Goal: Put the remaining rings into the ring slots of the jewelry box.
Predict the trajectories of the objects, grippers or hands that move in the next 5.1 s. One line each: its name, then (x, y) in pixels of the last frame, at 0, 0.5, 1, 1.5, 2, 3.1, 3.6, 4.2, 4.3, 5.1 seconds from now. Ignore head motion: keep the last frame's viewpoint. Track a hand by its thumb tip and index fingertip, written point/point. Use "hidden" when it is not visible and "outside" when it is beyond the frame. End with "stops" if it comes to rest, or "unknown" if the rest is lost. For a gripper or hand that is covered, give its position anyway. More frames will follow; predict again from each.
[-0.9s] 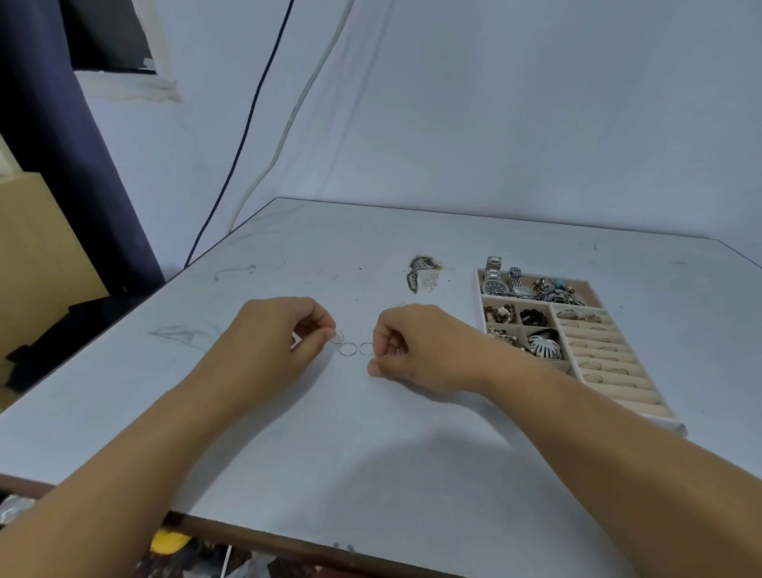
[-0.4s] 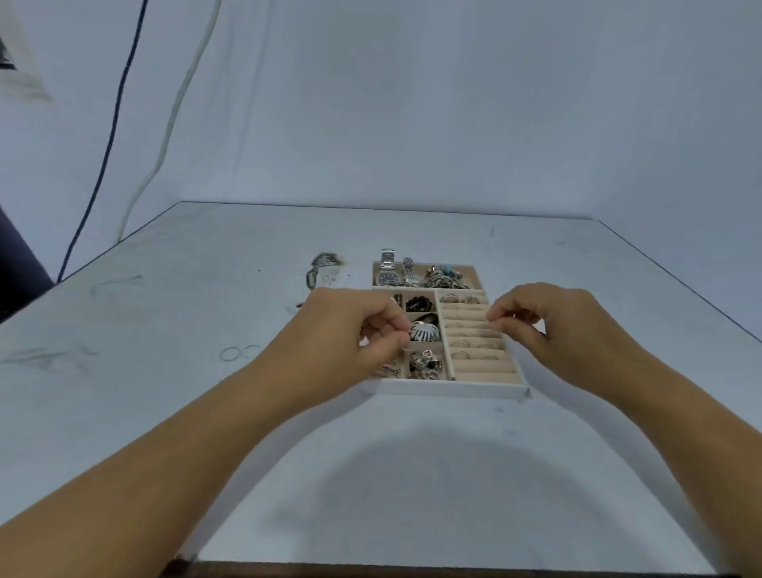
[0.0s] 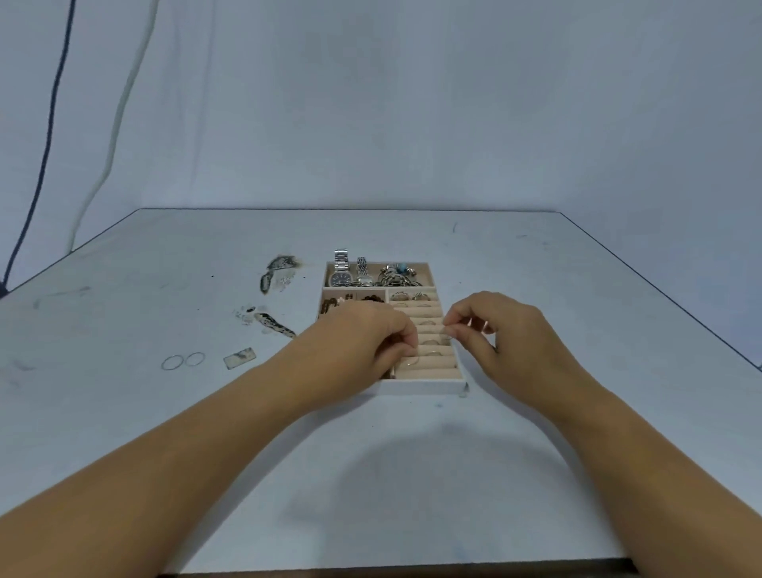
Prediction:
thin silver ring: (445, 336) (436, 355) (435, 366) stops
thin silver ring: (173, 362) (173, 362) (173, 362) (173, 362) (173, 362) (147, 353) (136, 346) (140, 352) (138, 351) (399, 357)
thin silver ring: (195, 359) (195, 359) (195, 359) (195, 359) (195, 359) (188, 361) (191, 362) (191, 361) (184, 366) (440, 342)
left hand: (411, 345)/(414, 349) (396, 335)/(402, 323) (360, 351)/(371, 314) (236, 310)/(252, 287) (169, 365)/(173, 348) (143, 347)/(150, 339) (132, 344)/(134, 342) (136, 348)/(138, 346) (136, 348)/(139, 347) (394, 349)/(402, 344)
right hand: (449, 328)/(446, 326) (436, 349)/(435, 347) (432, 359)/(425, 362) (320, 372)/(319, 337) (173, 392)/(216, 346) (180, 361)/(185, 354) (185, 362)/(202, 358) (184, 359)/(207, 358) (179, 364)/(194, 360) (446, 336)/(440, 333)

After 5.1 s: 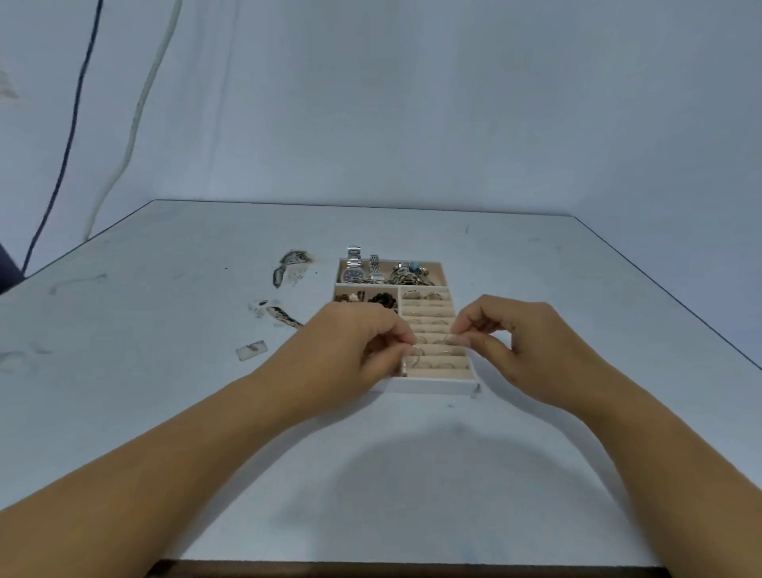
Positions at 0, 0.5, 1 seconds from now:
thin silver ring: (452, 342) (463, 347) (457, 370)
left hand: (407, 348)/(415, 343) (433, 359)/(432, 360) (428, 365)/(431, 373)
right hand: (458, 337)/(453, 333) (468, 337)/(464, 336) (458, 359)/(454, 362)

